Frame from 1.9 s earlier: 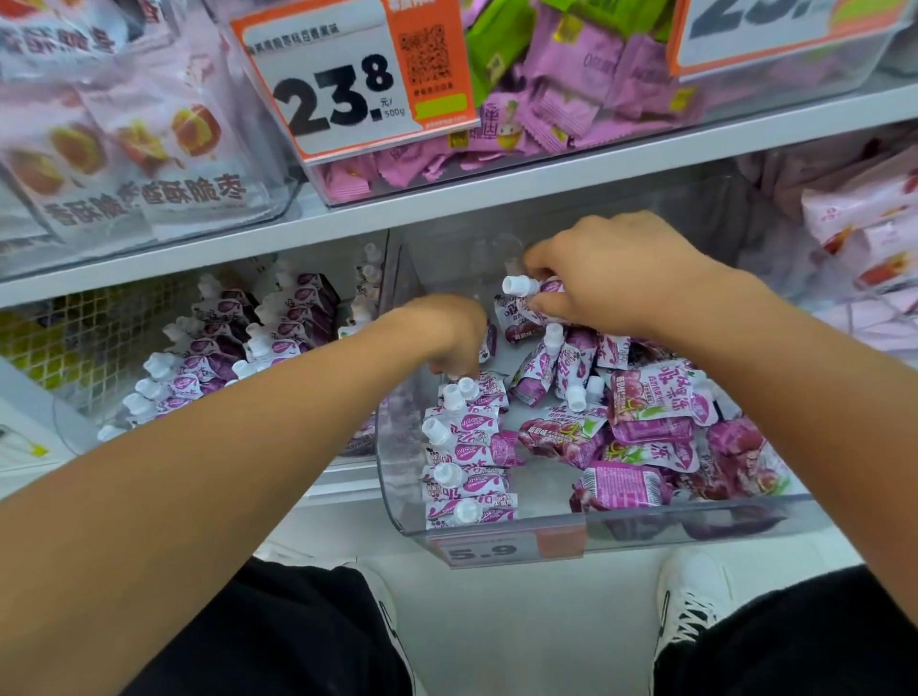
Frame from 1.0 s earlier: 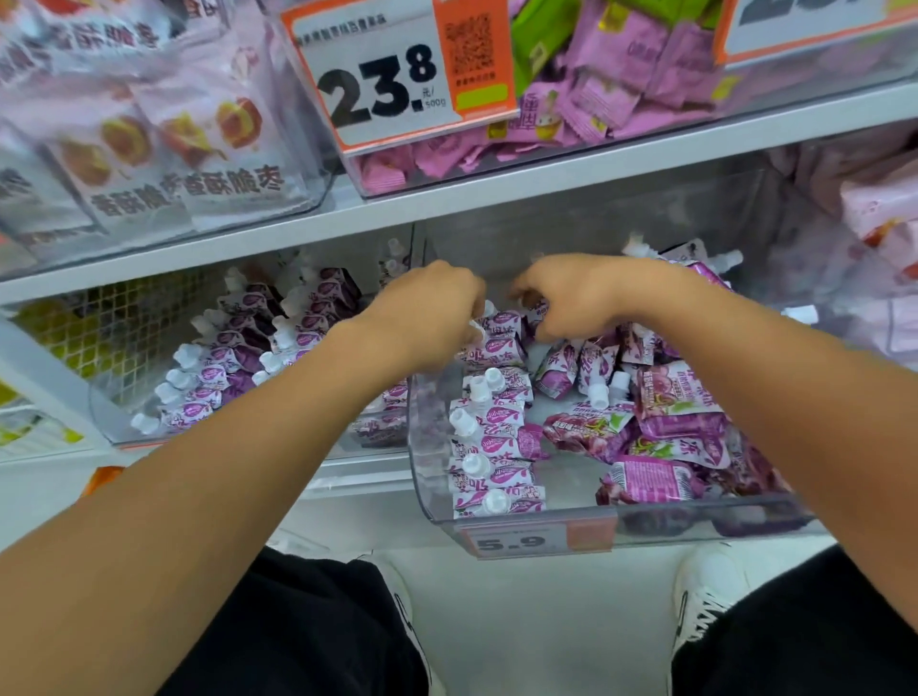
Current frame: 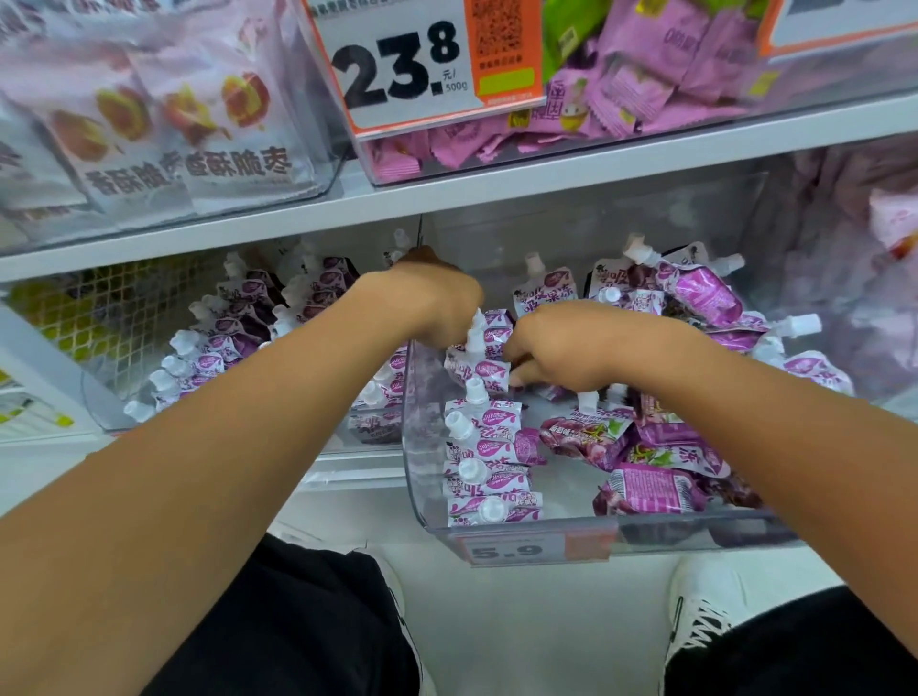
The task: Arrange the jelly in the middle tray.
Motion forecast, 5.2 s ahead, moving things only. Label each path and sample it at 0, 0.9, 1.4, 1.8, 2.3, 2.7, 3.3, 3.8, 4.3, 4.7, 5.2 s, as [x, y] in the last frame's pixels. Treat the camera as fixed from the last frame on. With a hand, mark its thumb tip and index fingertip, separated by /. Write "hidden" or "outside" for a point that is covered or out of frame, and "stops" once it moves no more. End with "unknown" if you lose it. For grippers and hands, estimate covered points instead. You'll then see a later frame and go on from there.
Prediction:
purple spouted jelly pouch: [495, 446] [495, 446] [495, 446] [496, 451] [483, 416] stops
purple spouted jelly pouch: [545, 291] [545, 291] [545, 291] [545, 291] [545, 291] [545, 291] [545, 291] [499, 302] [480, 319] [475, 324] [485, 313]
purple spouted jelly pouch: [588, 435] [588, 435] [588, 435] [588, 435] [565, 439] [557, 453] [548, 427] [635, 437] stops
left hand: [457, 326]/[447, 329] [462, 353]/[485, 337] [497, 341]/[483, 343] [491, 349]/[488, 341] [492, 355]/[474, 347] [493, 346]/[484, 342] [488, 346]/[480, 343] [490, 346]/[450, 344] [475, 334]/[442, 341] [458, 338]/[466, 304] [468, 301]/[464, 272]
right hand: [511, 381]/[529, 377] [521, 378]/[521, 350] [516, 379]/[532, 362] [529, 457]/[518, 439] [589, 470]/[567, 414] [567, 497]/[553, 425] [577, 445]/[573, 414] [535, 290]/[519, 284] [487, 287]/[474, 298] [486, 326]/[477, 317] [533, 293]/[505, 275]

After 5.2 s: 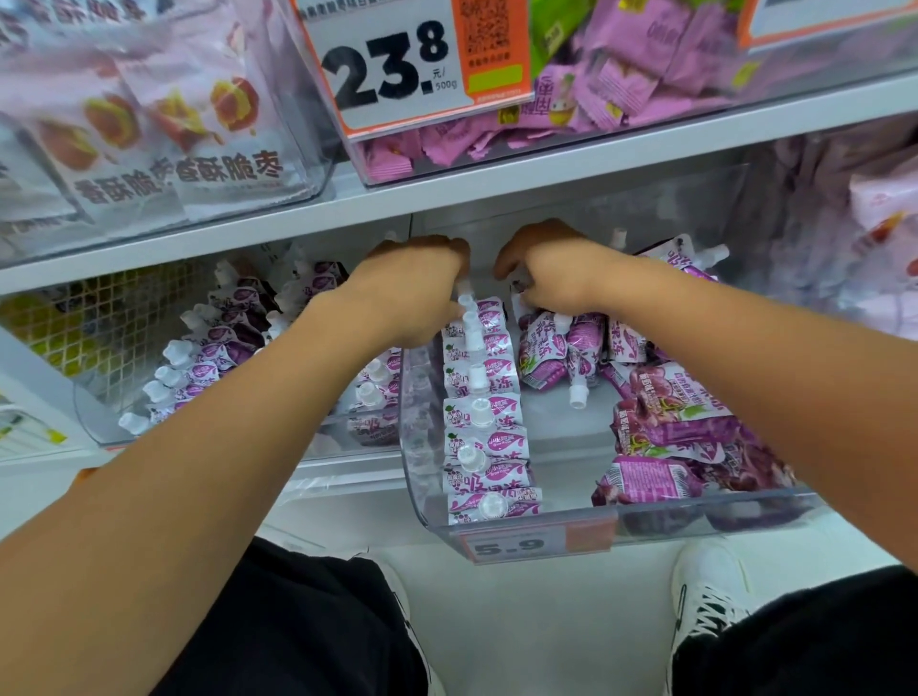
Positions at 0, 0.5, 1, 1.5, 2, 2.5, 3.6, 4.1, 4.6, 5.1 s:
purple spouted jelly pouch: [525, 306] [519, 296] [492, 295] [485, 303] [483, 299] [479, 296] [477, 310] [472, 309] [468, 291] [476, 292]
left hand: [463, 299]/[458, 271] [478, 277]/[459, 285] [480, 310]/[465, 300] [448, 312]/[459, 306] [466, 304]/[469, 282] [457, 287]/[463, 258] [436, 283]/[456, 262] [428, 297]/[467, 274] [423, 279]/[478, 253] [441, 281]/[482, 270]
right hand: [526, 289]/[499, 273] [540, 274]/[530, 267] [509, 274]/[500, 258] [493, 298]/[482, 287] [489, 301]/[490, 306] [505, 294]/[501, 280] [497, 309]/[483, 300] [475, 290]/[468, 299] [487, 317]/[474, 343] [493, 332]/[487, 379]

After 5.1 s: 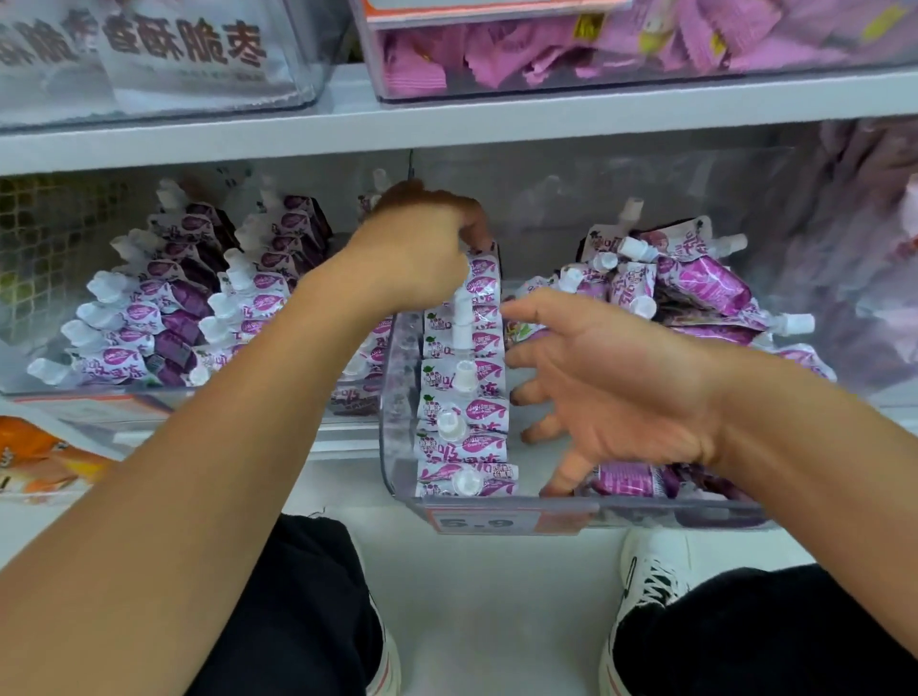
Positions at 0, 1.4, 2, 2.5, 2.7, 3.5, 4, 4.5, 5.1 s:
purple spouted jelly pouch: [625, 479] [624, 472] [560, 475] [564, 482] [587, 474] [561, 476] stops
purple spouted jelly pouch: [670, 393] [670, 393] [670, 393] [670, 393] [670, 393] [619, 390] [605, 396] [573, 424] [561, 436]
purple spouted jelly pouch: [664, 444] [664, 444] [664, 444] [664, 444] [664, 444] [664, 444] [664, 444] [664, 444] [640, 415]
left hand: [443, 237]/[489, 230] [603, 459]/[622, 439] [568, 443]/[555, 454] [621, 453]/[565, 471] [641, 481]/[594, 480] unknown
right hand: [507, 307]/[484, 355] [673, 478]/[701, 474] [650, 478]/[641, 486] [652, 412]/[617, 390] [696, 449]/[658, 361] [671, 412]/[592, 372] [599, 366]/[589, 373] [600, 423]/[592, 381] [640, 445]/[616, 380]

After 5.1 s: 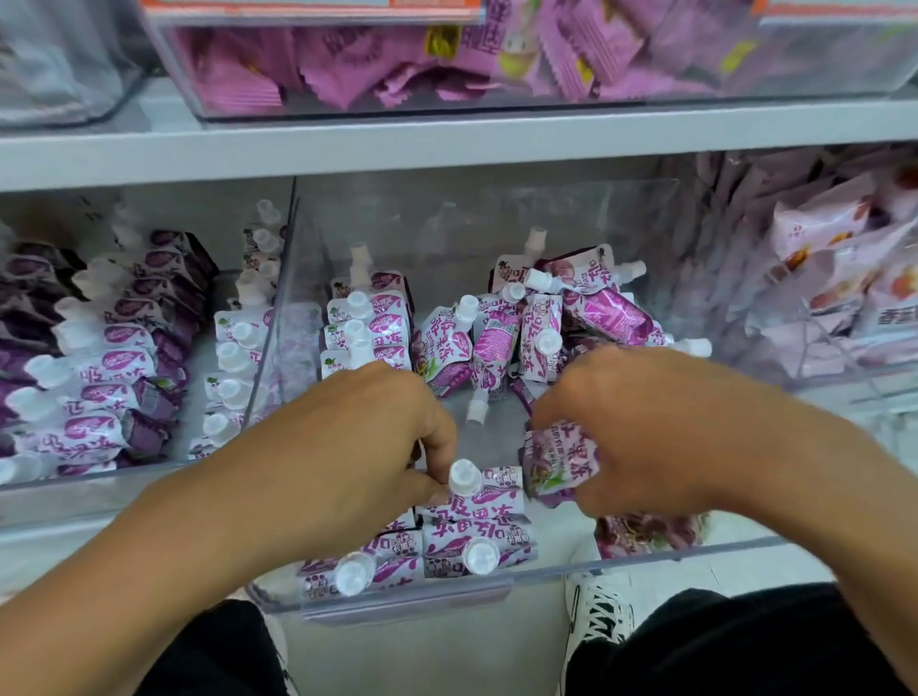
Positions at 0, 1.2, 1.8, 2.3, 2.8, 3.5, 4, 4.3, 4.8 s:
purple spouted jelly pouch: [559, 459] [462, 419] [467, 455] [466, 437] [467, 440] [468, 451] stops
purple spouted jelly pouch: [493, 344] [493, 344] [493, 344] [485, 366] [482, 377] [465, 411] [478, 398] [479, 401] [490, 407]
purple spouted jelly pouch: [443, 349] [443, 349] [443, 349] [443, 349] [443, 349] [443, 349] [444, 334] [453, 342] [472, 365]
left hand: [461, 490]/[452, 485] [436, 386]/[402, 407] [442, 430]/[443, 436] [516, 459]/[465, 455] [499, 426]/[432, 453] [463, 412]/[449, 372] [526, 439]/[458, 412] [500, 428]/[467, 405] [489, 406]/[474, 409]
right hand: [561, 494]/[532, 421] [510, 512]/[434, 490] [491, 510]/[501, 492] [507, 348]/[472, 342] [491, 373]/[474, 381] [519, 402]/[508, 416] [494, 301]/[490, 316] [448, 352]/[463, 334] [474, 362]/[479, 369]

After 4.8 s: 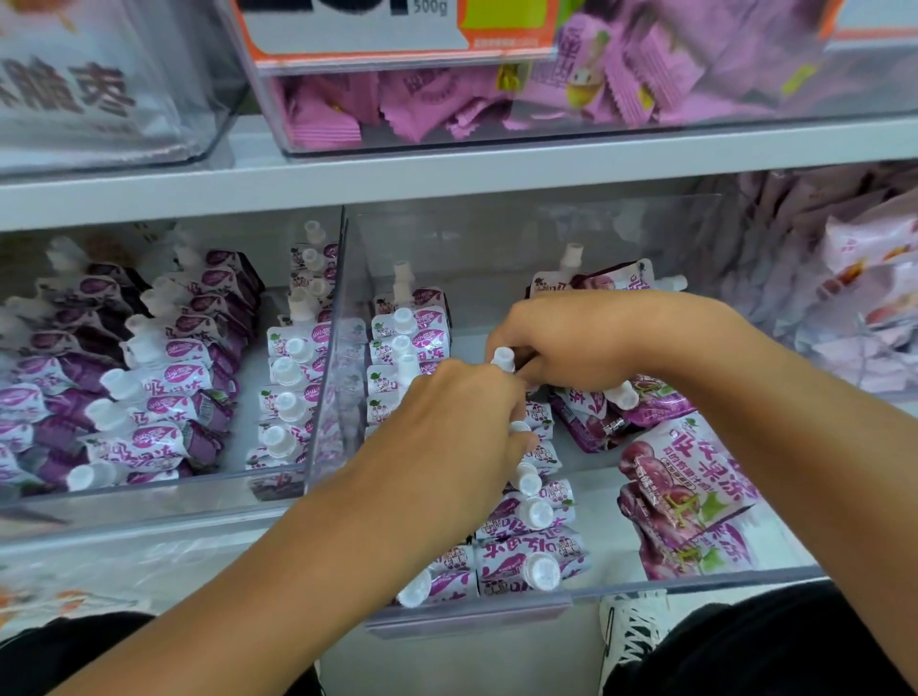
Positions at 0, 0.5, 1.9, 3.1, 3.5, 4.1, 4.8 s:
purple spouted jelly pouch: [535, 422] [522, 426] hidden [510, 427] stops
purple spouted jelly pouch: hidden hidden [539, 326] [523, 338] [521, 352] [495, 362] [492, 373]
purple spouted jelly pouch: [554, 283] [554, 283] hidden hidden hidden [556, 309] [504, 293]
left hand: [536, 421]/[519, 424] [496, 351]/[475, 366] [503, 384]/[498, 379] [504, 355]/[483, 351] [490, 362]/[474, 360] [499, 329]/[504, 275] [476, 364]/[480, 330]
right hand: [516, 377]/[521, 384] [563, 371]/[481, 329] [540, 353]/[527, 299] [523, 359]/[507, 331] [530, 324]/[528, 312] [560, 285]/[547, 244] [511, 269]/[499, 255]

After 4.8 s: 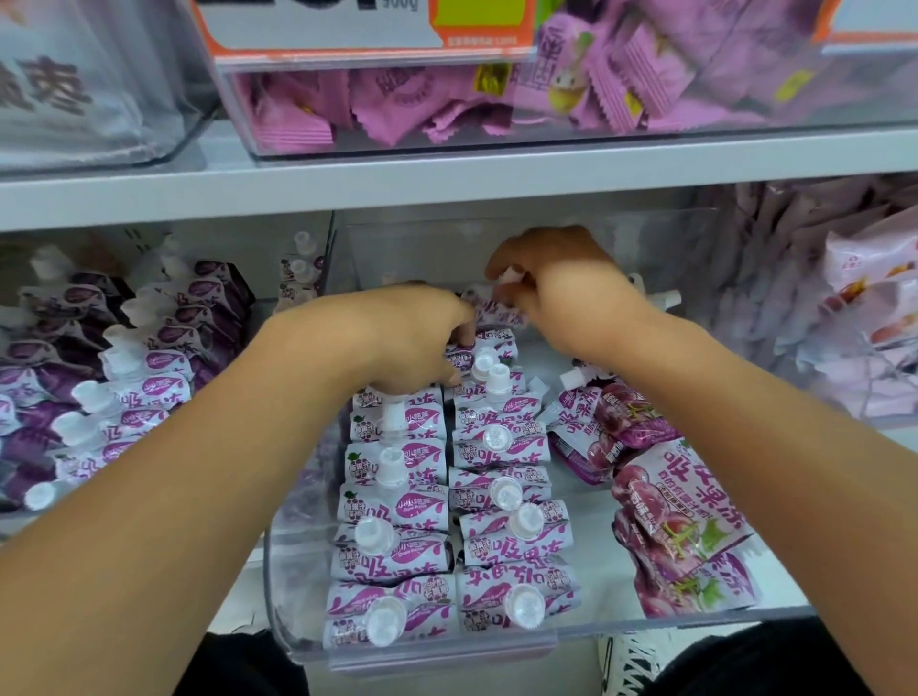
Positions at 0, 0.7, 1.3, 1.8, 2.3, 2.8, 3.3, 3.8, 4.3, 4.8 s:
purple spouted jelly pouch: [495, 307] [484, 341] [501, 337] [501, 336] [488, 353] stops
purple spouted jelly pouch: [579, 425] [579, 425] [576, 384] [518, 297] [468, 305] [482, 312] stops
left hand: [465, 380]/[471, 345] [461, 339]/[461, 320] [499, 344]/[463, 334] [474, 318]/[461, 328] [457, 332]/[453, 315] [446, 323]/[445, 301] [462, 342]/[462, 305] [473, 408]/[471, 334] [495, 367]/[479, 367] [487, 365]/[520, 356]
right hand: [503, 283]/[491, 268] [499, 328]/[492, 317] [560, 368]/[571, 351] [521, 271]/[521, 264] [484, 291]/[461, 293] [507, 309]/[480, 312] [500, 305]/[465, 373] [534, 296]/[513, 395] [550, 338]/[522, 454] [549, 354]/[514, 460]

